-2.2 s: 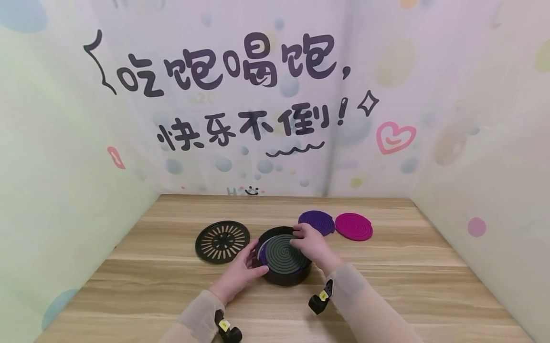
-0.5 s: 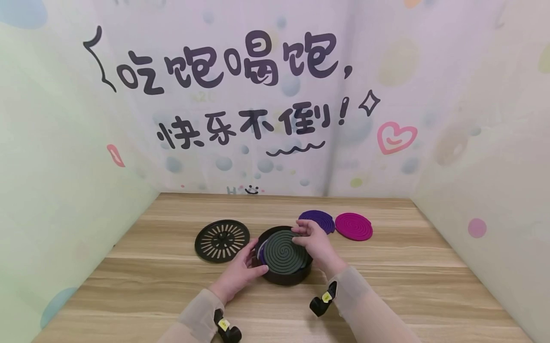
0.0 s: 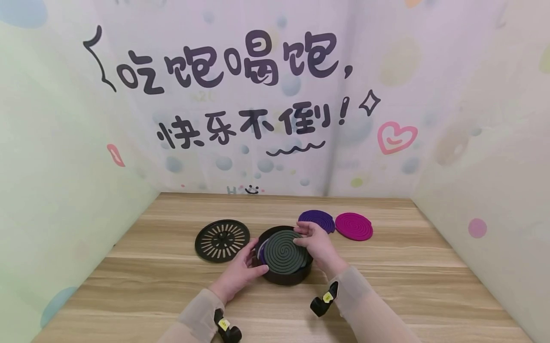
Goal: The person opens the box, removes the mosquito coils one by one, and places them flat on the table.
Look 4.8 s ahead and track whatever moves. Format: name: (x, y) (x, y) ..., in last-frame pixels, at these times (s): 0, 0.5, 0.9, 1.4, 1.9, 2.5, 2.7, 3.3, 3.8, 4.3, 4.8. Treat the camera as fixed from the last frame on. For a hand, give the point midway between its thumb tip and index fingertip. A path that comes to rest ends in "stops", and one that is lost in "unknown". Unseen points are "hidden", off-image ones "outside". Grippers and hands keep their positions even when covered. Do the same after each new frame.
dark green mosquito coil: (286, 252) (286, 251) (285, 251) (285, 250) (285, 251) (287, 244) (289, 242) (310, 228) (342, 224) (369, 223) (393, 232)
right hand: (294, 231) (292, 234) (292, 234) (290, 237) (291, 236) (296, 233) (297, 232) (320, 221) (351, 218) (381, 223) (402, 236)

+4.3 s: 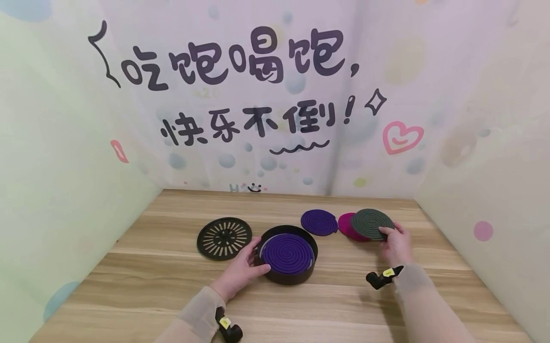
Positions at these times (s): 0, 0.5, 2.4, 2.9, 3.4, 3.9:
dark green mosquito coil: (373, 224) (397, 234) hidden hidden (397, 234) (397, 234)
right hand: (385, 224) (406, 237) unknown

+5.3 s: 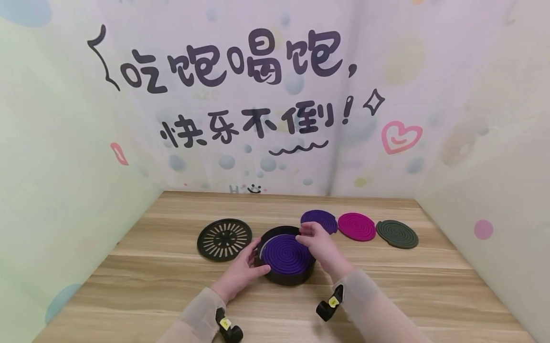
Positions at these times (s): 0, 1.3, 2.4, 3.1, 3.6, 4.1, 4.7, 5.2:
purple mosquito coil: (287, 254) (287, 254) (286, 251) (286, 250) (286, 250) (287, 246) (301, 235) (333, 235)
right hand: (298, 231) (296, 234) (295, 232) (293, 233) (292, 235) (296, 232) (312, 224) (343, 225)

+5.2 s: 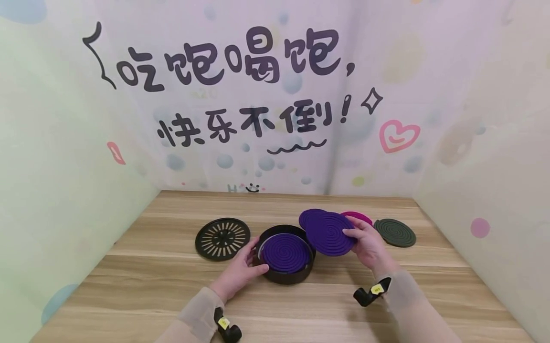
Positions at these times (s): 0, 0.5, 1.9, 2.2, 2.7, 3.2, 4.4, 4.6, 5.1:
purple mosquito coil: (331, 233) (345, 242) (337, 252) stops
right hand: (341, 223) (357, 233) (352, 245) (354, 242) (355, 241) (357, 242) (307, 226) (299, 227) (293, 229)

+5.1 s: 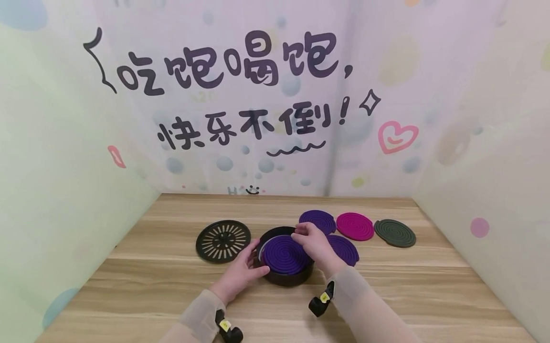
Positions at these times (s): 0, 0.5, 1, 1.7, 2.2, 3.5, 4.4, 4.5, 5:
purple mosquito coil: (286, 254) (286, 254) (285, 255) (284, 255) (283, 255) (283, 252) (282, 250) (282, 249) (286, 242)

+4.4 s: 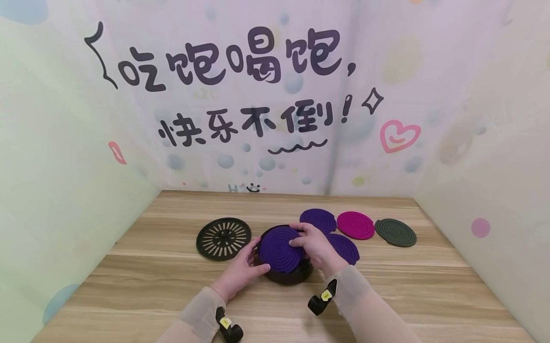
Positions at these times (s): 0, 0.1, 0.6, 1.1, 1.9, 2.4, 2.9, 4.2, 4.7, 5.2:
purple mosquito coil: (283, 249) (283, 248) (287, 240) (304, 236) (343, 238) (364, 243) (381, 253) (383, 260) stops
right hand: (288, 234) (289, 233) (297, 227) (314, 225) (353, 229) (373, 237) (389, 245) (400, 256) (404, 254) (405, 254)

